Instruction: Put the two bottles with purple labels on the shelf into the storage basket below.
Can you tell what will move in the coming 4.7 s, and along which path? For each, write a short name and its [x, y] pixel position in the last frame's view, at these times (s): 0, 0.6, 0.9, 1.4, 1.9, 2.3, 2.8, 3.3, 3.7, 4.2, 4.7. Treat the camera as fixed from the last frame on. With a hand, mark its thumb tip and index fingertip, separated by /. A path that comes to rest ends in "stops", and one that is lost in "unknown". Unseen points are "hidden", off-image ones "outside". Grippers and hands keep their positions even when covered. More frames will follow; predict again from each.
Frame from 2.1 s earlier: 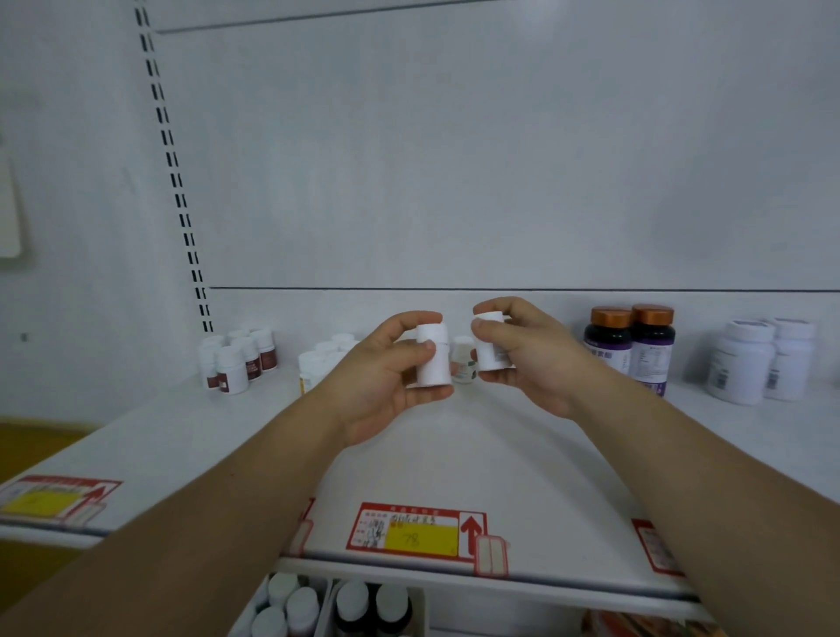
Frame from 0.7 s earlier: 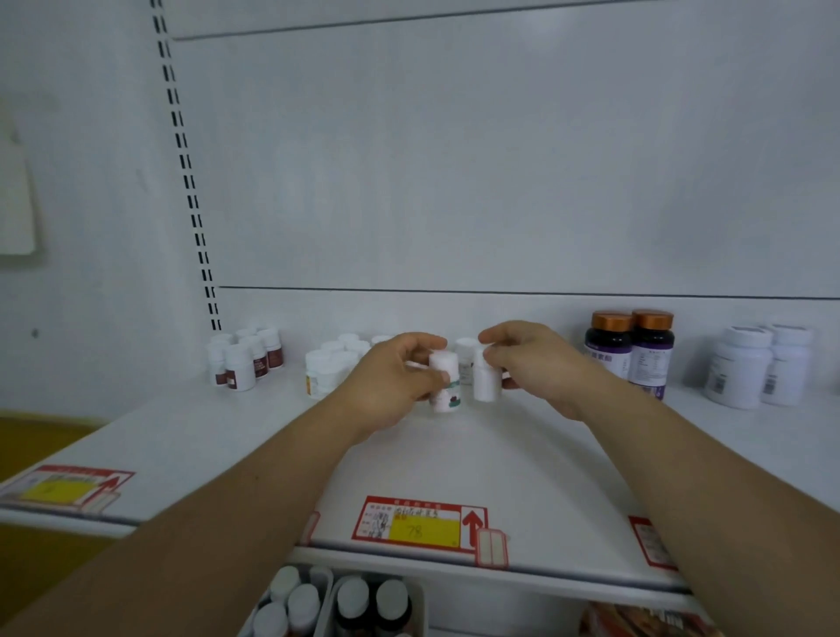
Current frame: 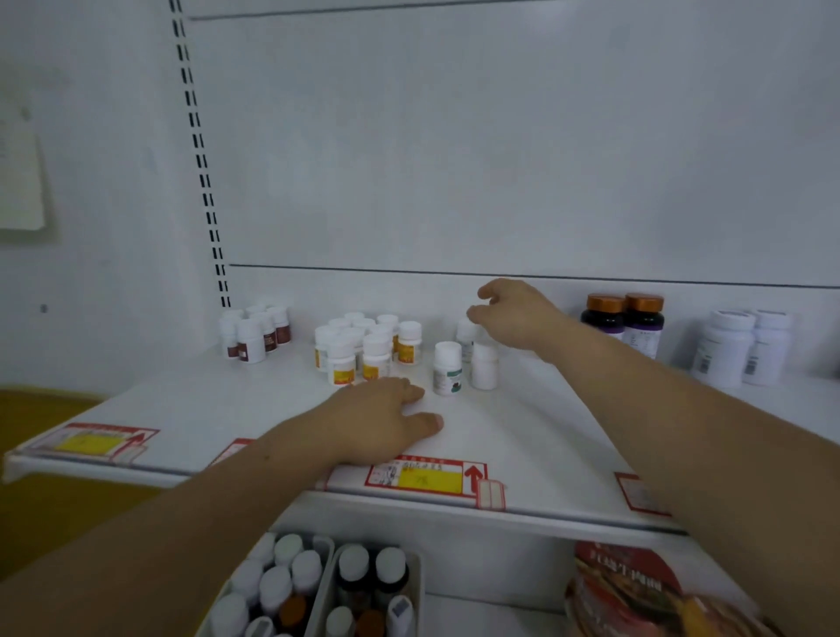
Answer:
small white bottle with green label: [448, 368] [448, 368] [448, 368] [448, 368] [448, 368] [448, 368] [448, 368] [448, 368] [449, 355] [453, 333] hidden
small white bottle with green label: [466, 338] [462, 300] [475, 318] [498, 352] [498, 360] [491, 358] [507, 355] [481, 379] [484, 365] [487, 351] [490, 339]
left hand: [446, 413]/[428, 382] [446, 414]/[428, 384] [446, 414]/[429, 383] [445, 415]/[429, 386] [445, 415]/[428, 387] [445, 415]/[428, 387] [445, 415]/[427, 388] [442, 414]/[428, 387] [437, 406]/[424, 388] [431, 410]/[419, 381] [341, 363]/[343, 333]
right hand: [471, 306]/[480, 288] [474, 276]/[471, 279] [484, 301]/[472, 292] [495, 311]/[480, 316] [488, 330]/[479, 324] [489, 331]/[473, 328] [504, 322]/[496, 338] [467, 371]/[470, 328] [447, 361]/[443, 320] [446, 343]/[447, 303] [369, 342]/[378, 333]

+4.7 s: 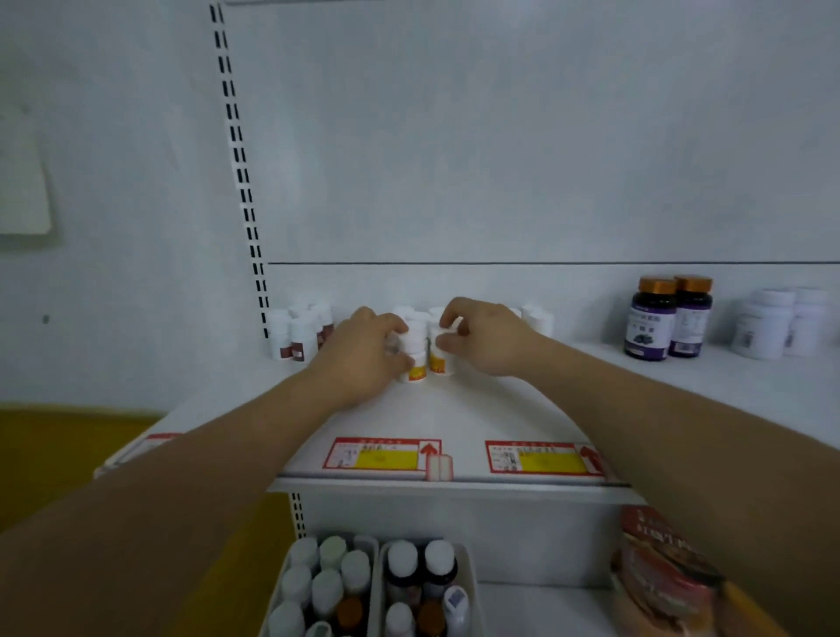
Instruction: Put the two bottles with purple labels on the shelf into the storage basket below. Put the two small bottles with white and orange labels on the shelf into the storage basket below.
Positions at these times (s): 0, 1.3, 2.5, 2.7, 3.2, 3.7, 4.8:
small white bottle with orange label: [413, 353] [386, 328] outside outside outside hidden hidden
small white bottle with orange label: [441, 348] [436, 324] outside outside outside outside hidden
left hand: [413, 356]/[407, 326] [378, 315]/[402, 290] outside outside outside outside [397, 581]/[404, 479]
right hand: [439, 334]/[443, 325] [438, 294]/[419, 293] outside/[419, 632] outside/[442, 633] outside/[459, 615] outside/[463, 604] [463, 492]/[490, 403]

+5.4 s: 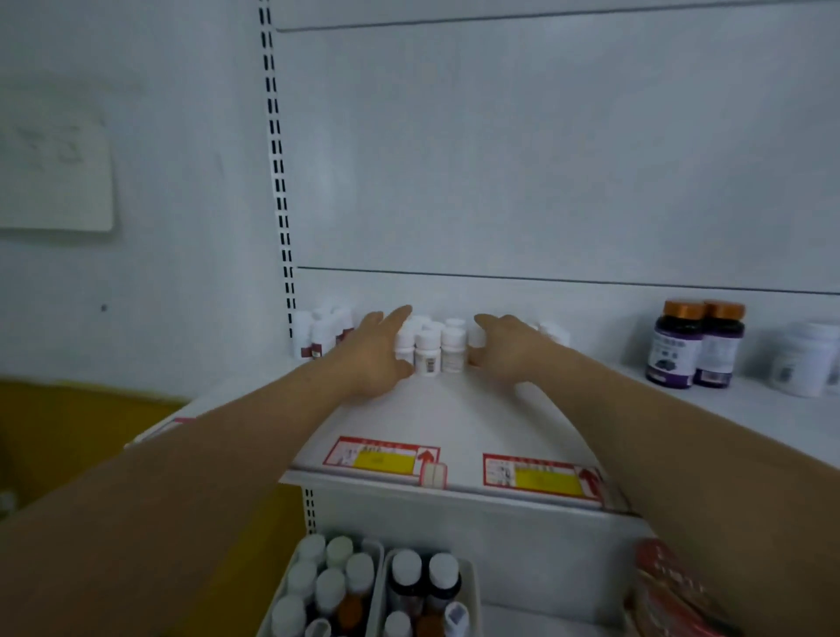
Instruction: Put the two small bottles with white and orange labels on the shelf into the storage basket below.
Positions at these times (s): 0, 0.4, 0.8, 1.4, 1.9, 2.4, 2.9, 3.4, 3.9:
small white bottle with orange label: [404, 349] [400, 330] [417, 332] stops
small white bottle with orange label: [476, 341] [481, 326] [460, 324] [462, 330] [473, 329] [470, 332] [466, 334] [461, 324] [464, 334]
left hand: [416, 365]/[406, 305] [410, 326]/[409, 298] [412, 317]/[434, 299] [415, 318]/[431, 301] [415, 313]/[431, 307] [419, 327]/[433, 303] [423, 318]/[431, 309] [425, 349]/[431, 300] [414, 312]/[428, 309]
right hand: [464, 349]/[477, 323] [476, 302]/[472, 300] [468, 309]/[454, 300] [468, 305]/[454, 304] [462, 307]/[460, 303] [461, 306]/[456, 304] [458, 308]/[454, 305] [452, 339]/[455, 289] [464, 306]/[457, 316]

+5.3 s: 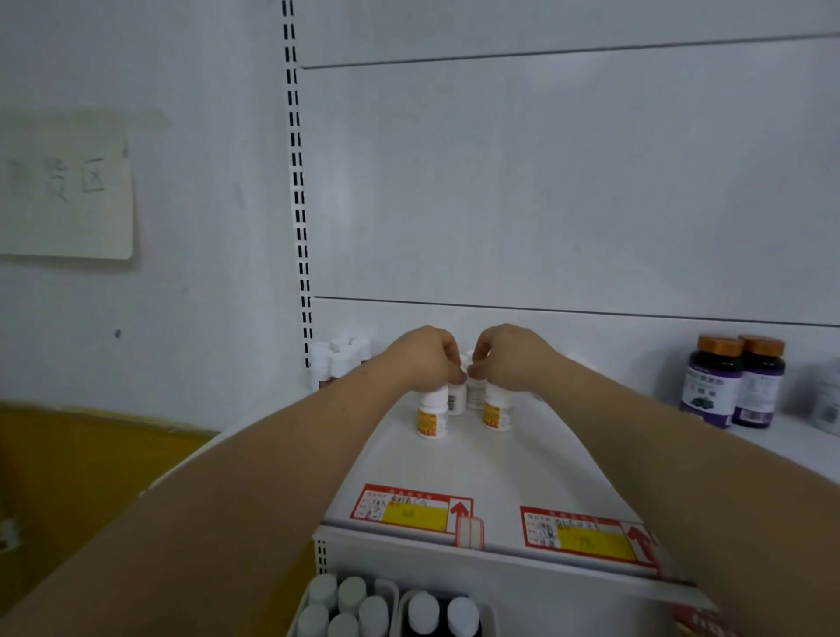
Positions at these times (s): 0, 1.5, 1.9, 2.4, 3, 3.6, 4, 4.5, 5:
small white bottle with orange label: [455, 393] [436, 344] [429, 344] [429, 343] [455, 372] [449, 416] stops
small white bottle with orange label: [478, 387] [488, 337] [489, 342] [478, 338] [507, 352] [499, 415] [498, 407] stops
small white bottle with orange label: hidden hidden hidden hidden hidden hidden [432, 366] [432, 362] [445, 344]
small white bottle with orange label: hidden hidden hidden hidden hidden hidden [458, 371] [463, 349] [497, 311]
left hand: [466, 374]/[458, 362] [432, 333]/[446, 308] [425, 324]/[446, 308] [438, 345]/[440, 306] [467, 368]/[465, 340] [459, 408]/[462, 369] [423, 361]/[434, 338] [434, 350]/[434, 343] [445, 329]/[452, 309]
right hand: [469, 365]/[476, 355] [493, 311]/[484, 306] [491, 316]/[478, 312] [482, 323]/[480, 306] [509, 340]/[494, 317] [487, 404]/[479, 368] [464, 353]/[455, 333] [465, 331]/[458, 321] [507, 290]/[492, 282]

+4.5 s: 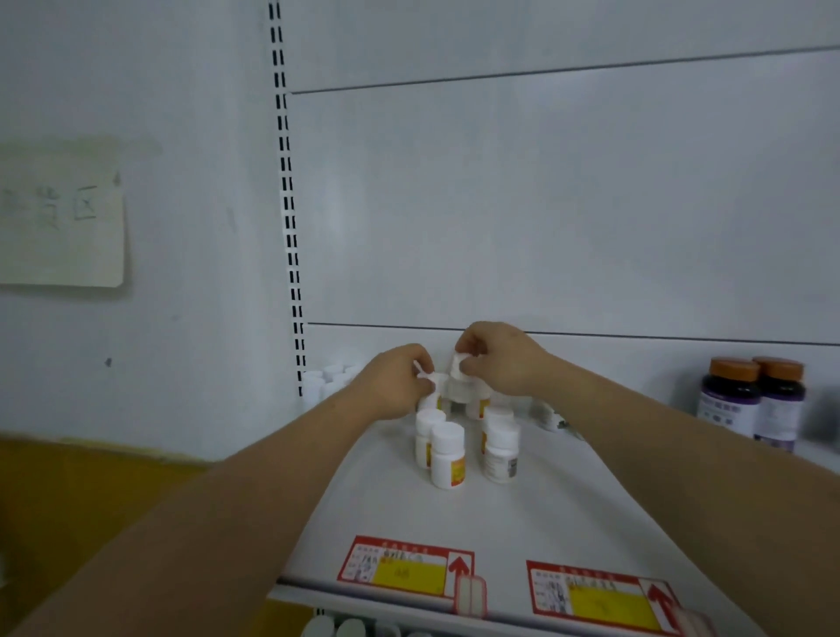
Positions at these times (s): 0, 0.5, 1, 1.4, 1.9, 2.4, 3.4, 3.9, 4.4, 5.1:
small white bottle with orange label: [429, 391] [441, 377] [442, 379] [437, 384] [436, 384] [433, 364] [438, 477] stops
small white bottle with orange label: [462, 377] [495, 340] [505, 364] [505, 368] [502, 370] [486, 372] [502, 472] stops
small white bottle with orange label: [482, 403] [482, 403] [482, 403] [482, 403] [482, 403] [482, 403] [482, 403] [478, 396] [517, 373] [492, 390]
left hand: [431, 378]/[432, 371] [441, 362]/[448, 340] [433, 362]/[448, 342] [432, 371]/[443, 353] [441, 378]/[446, 341] [426, 352]/[441, 334] [436, 406]/[436, 384] [434, 385]/[430, 360] [445, 389]/[438, 376] [416, 381]/[432, 356]
right hand: [463, 358]/[457, 347] [506, 317]/[490, 309] [510, 333]/[488, 327] [505, 338]/[489, 330] [487, 347]/[484, 332] [485, 349]/[483, 352] [483, 388]/[486, 352] [474, 376]/[482, 368] [520, 344]/[513, 338] [489, 362]/[484, 348]

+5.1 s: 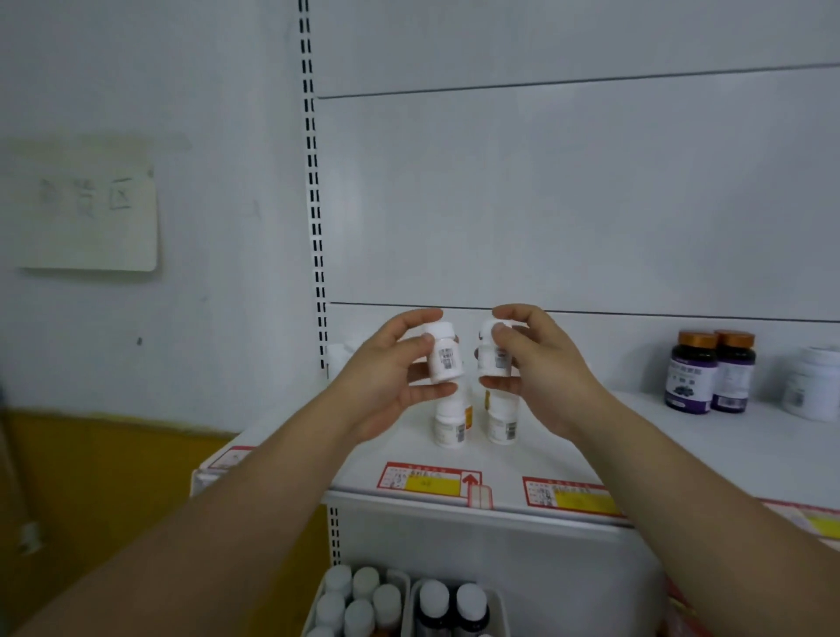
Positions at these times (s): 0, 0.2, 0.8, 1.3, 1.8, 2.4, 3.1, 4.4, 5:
small white bottle with orange label: [444, 352] [438, 363] [439, 372] [443, 366] [451, 429] [450, 397] [457, 383] hidden hidden
small white bottle with orange label: [495, 348] [505, 352] [509, 364] [510, 355] [508, 419] [503, 397] [502, 383] [476, 372] [476, 372]
small white bottle with dark red label: [339, 361] [339, 361] [339, 361] [339, 361] [339, 361] [339, 361] [339, 361] [311, 357] [292, 356]
small white bottle with dark red label: hidden hidden hidden hidden [358, 369] [358, 369] [358, 369] [354, 357] [342, 342]
left hand: [434, 340]/[447, 319] [433, 343]/[450, 331] [427, 344]/[453, 335] [430, 342]/[450, 338] [463, 431]/[467, 393] [463, 395]/[451, 354] [461, 372]/[446, 333] [309, 355]/[323, 334] [289, 345]/[308, 327]
right hand: [492, 326]/[489, 314] [500, 326]/[490, 320] [513, 332]/[490, 327] [511, 322]/[493, 325] [502, 409]/[497, 377] [488, 395]/[492, 366] [475, 359]/[480, 326] [369, 342]/[354, 337] [355, 316]/[339, 319]

